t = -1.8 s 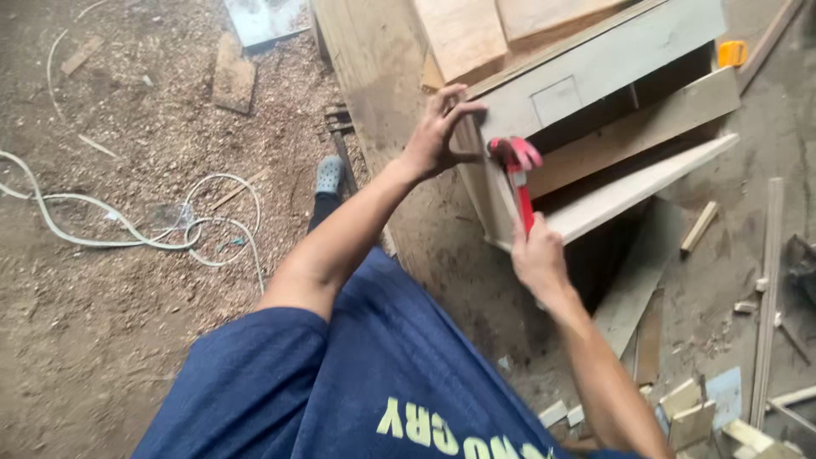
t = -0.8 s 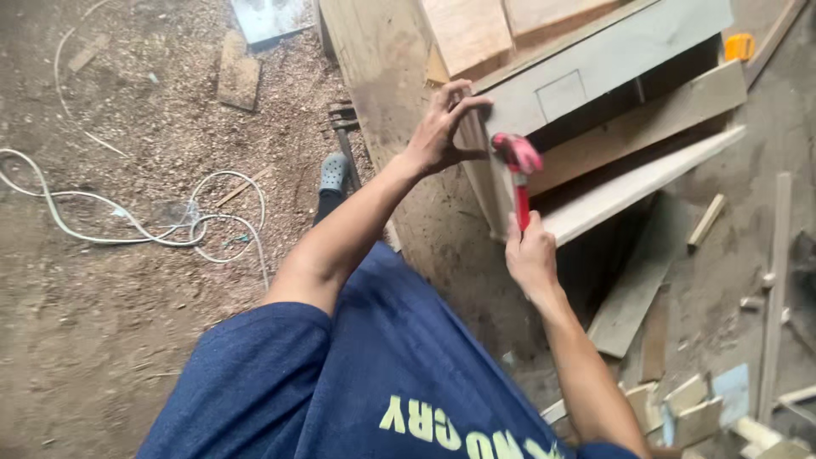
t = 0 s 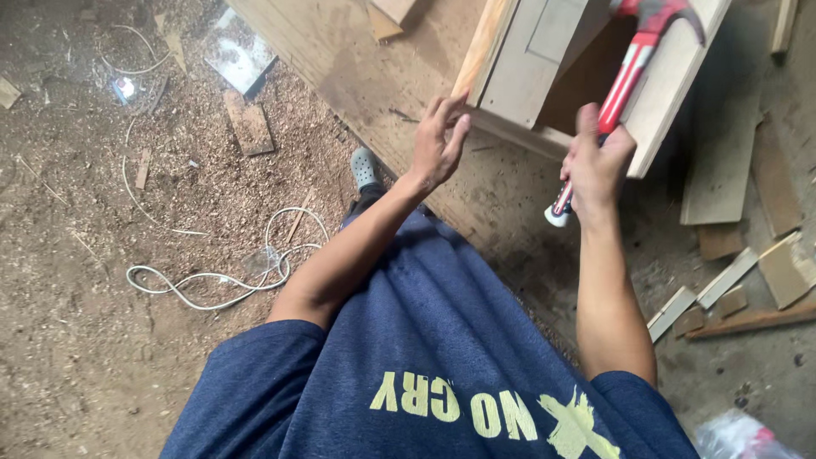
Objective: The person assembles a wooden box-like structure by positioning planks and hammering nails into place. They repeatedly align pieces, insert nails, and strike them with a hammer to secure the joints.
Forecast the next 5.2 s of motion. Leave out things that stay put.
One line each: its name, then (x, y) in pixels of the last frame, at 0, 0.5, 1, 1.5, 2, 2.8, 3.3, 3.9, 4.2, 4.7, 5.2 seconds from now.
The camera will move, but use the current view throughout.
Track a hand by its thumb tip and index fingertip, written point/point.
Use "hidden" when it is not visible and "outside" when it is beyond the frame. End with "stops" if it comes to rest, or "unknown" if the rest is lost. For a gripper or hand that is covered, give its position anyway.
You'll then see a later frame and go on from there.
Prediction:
red claw hammer: (617, 102) (605, 162) (674, 120) (665, 128) (648, 130) (551, 189) (551, 218) (563, 194) (554, 198) (611, 250) (615, 260)
wooden box structure: (593, 57) (593, 57) (556, 78) (549, 56) (539, 33) (505, 42) (456, 72) (547, 143) (561, 139) (546, 133) (533, 130)
left hand: (463, 116)/(464, 93) (438, 85)/(450, 69) (402, 96)/(422, 112) (393, 93)/(436, 98) (392, 65)/(398, 59) outside (437, 72)/outside (505, 150)/(499, 68) (506, 160)/(507, 79) (506, 148)/(504, 77) (509, 125)/(510, 68)
right hand: (588, 119)/(584, 141) (583, 165)/(570, 195) (630, 108)/(667, 120) (614, 123)/(640, 129) (605, 128)/(626, 134) (520, 187)/(519, 192) (537, 249)/(524, 258) (534, 183)/(533, 183) (526, 189)/(527, 189) (603, 274)/(583, 280) (600, 284)/(576, 291)

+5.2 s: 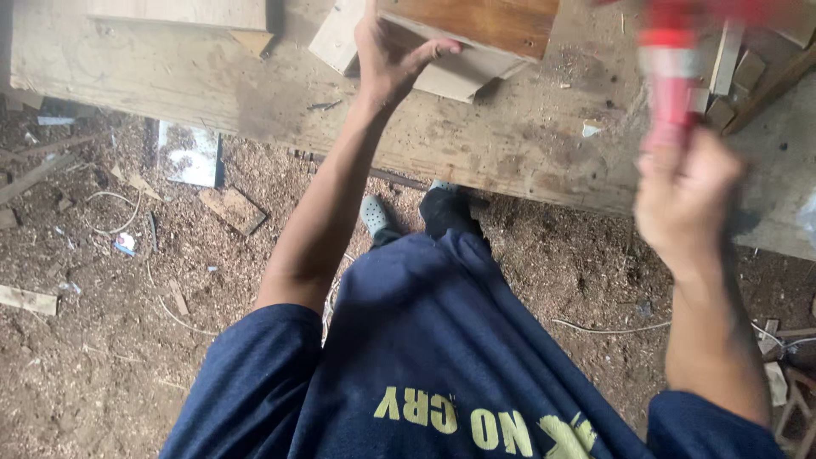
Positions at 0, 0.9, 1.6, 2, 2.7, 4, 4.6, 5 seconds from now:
red claw hammer: (671, 89) (726, 44) (506, 57) (678, 15) (616, 81) (665, 137) stops
wooden box structure: (465, 28) (472, 19) (467, 16) outside outside outside outside outside
left hand: (458, 46)/outside (453, 44)/outside (470, 51)/outside outside outside outside (431, 23)/(441, 23) (448, 27)/(457, 44)
right hand: (665, 129)/(650, 159) (615, 120)/(602, 148) (510, 76)/(527, 99) (630, 24)/(626, 56) (596, 85)/(607, 93) (586, 47)/(591, 36) (659, 28)/(665, 13) (667, 27)/(672, 19)

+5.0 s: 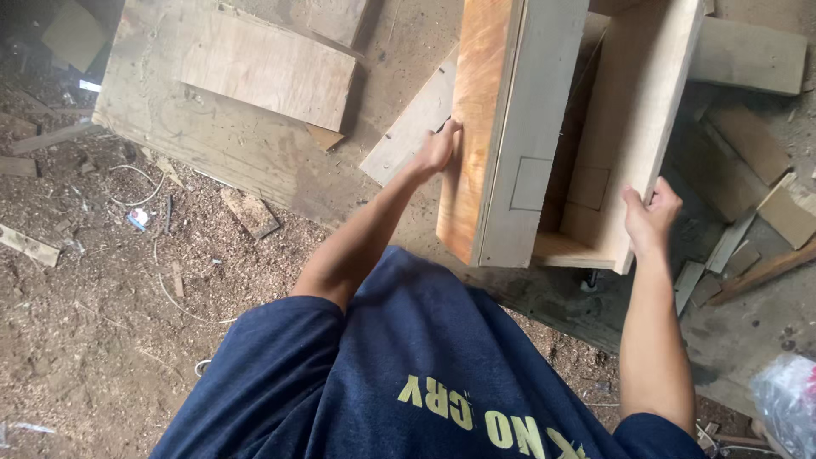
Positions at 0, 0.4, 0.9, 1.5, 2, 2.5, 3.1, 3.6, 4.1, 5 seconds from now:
wooden box structure: (567, 128) (568, 122) (576, 132) (572, 127) (556, 121) (538, 120) (544, 148) (591, 156) (570, 165) (568, 201)
pale plank with a triangle drawing: (416, 121) (443, 99) (444, 80) (383, 28) (398, 150) stops
left hand: (454, 128)/(459, 141) (431, 157)/(410, 99) (414, 131)/(401, 63) (402, 37)/outside (478, 10)/(472, 2) (431, 78)/(437, 61) (504, 231)/(461, 191) (418, 152)/(397, 127) (420, 174)/(396, 139) (418, 227)/(412, 197)
right hand: (625, 186)/(630, 182) (636, 175)/(655, 166) (577, 147)/(559, 141) (521, 122)/(542, 101) (606, 164)/(641, 153) (627, 121)/(641, 126) (646, 75)/(648, 64) (585, 161)/(606, 126) (556, 251)/(586, 177) (500, 247)/(530, 229)

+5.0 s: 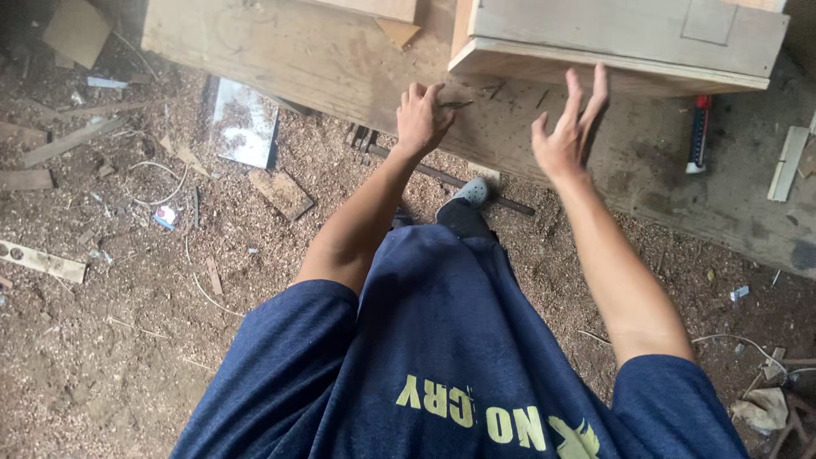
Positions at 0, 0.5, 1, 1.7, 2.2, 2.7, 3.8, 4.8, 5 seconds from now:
wooden box structure: (625, 26) (602, 22) (581, 18) (570, 54) (569, 45) (580, 40) (555, 65) stops
left hand: (453, 118)/(439, 86) (408, 35)/(429, 18) (390, 33)/(394, 18) (380, 40)/(403, 41) (396, 57)/(395, 32) (384, 54)/(386, 31) (392, 85)/(397, 72) (405, 150)/(401, 142) (406, 148)/(402, 140)
right hand: (549, 113)/(582, 74) (729, 105)/(754, 114) (710, 79)/(734, 84) (661, 162)/(671, 169) (667, 124)/(712, 116) (457, 3)/outside unknown

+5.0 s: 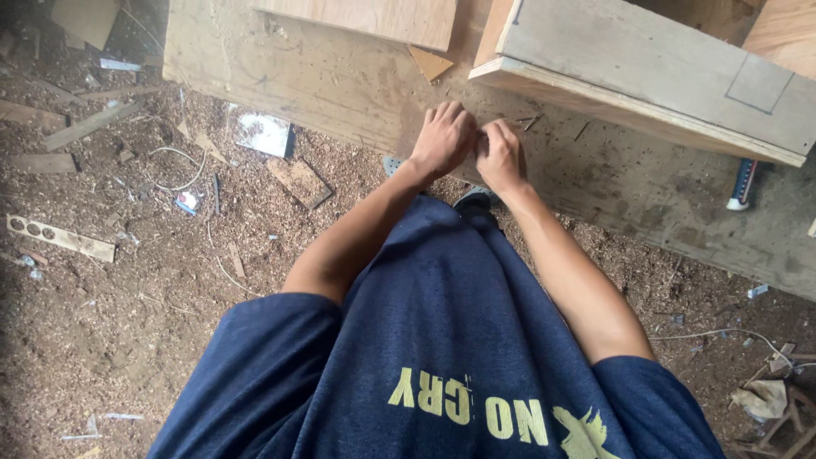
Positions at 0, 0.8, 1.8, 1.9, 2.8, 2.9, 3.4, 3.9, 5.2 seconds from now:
red claw hammer: (746, 175) (746, 175) (746, 175) (746, 175) (746, 175) (746, 175) (746, 175) (746, 175) (742, 196)
wooden box structure: (663, 51) (678, 32) (674, 20) (678, 17) (694, 17) (691, 21) (688, 25) (696, 42) (729, 70)
small metal nail: (481, 130) (538, 26) (533, 23) (531, 24) (537, 21) (536, 19) (533, 20) hidden hidden
left hand: (473, 134)/(470, 124) (523, 54)/(508, 7) (529, 47)/outside (529, 47)/outside (525, 49)/outside (524, 49)/outside (513, 43)/(526, 17) (531, 34)/(537, 21) (680, 163)/(687, 162)
right hand: (476, 136)/(481, 134) (547, 20)/(553, 13) (543, 22)/(551, 16) (543, 23)/(550, 18) (543, 24)/(549, 20) (542, 25)/(548, 21) (536, 30)/(544, 23) (537, 28)/(566, 18) (726, 217)/(732, 217)

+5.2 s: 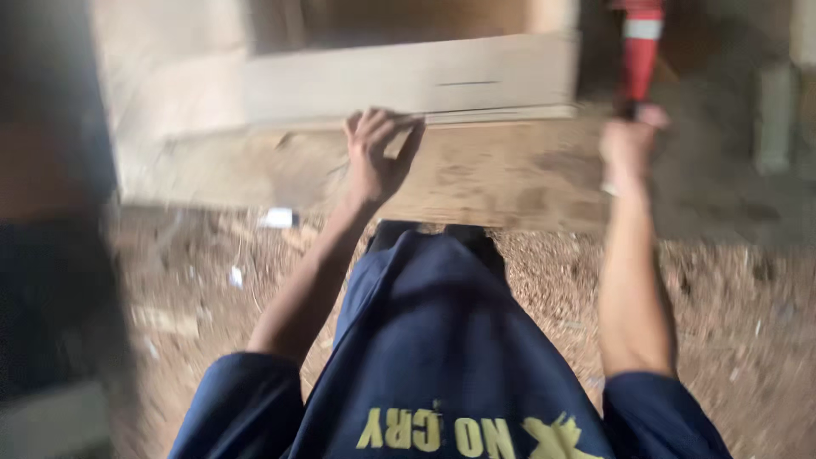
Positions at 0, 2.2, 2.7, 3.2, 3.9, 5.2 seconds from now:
red claw hammer: (636, 83) hidden hidden (406, 78) (357, 86) (349, 69)
wooden box structure: (411, 51) (411, 51) (411, 51) (411, 51) (411, 51) (381, 14)
left hand: (414, 130)/(413, 127) (271, 102)/(265, 94) (273, 102)/(268, 97) (272, 102)/(267, 96) (268, 100)/(263, 95) (280, 105)/(265, 84)

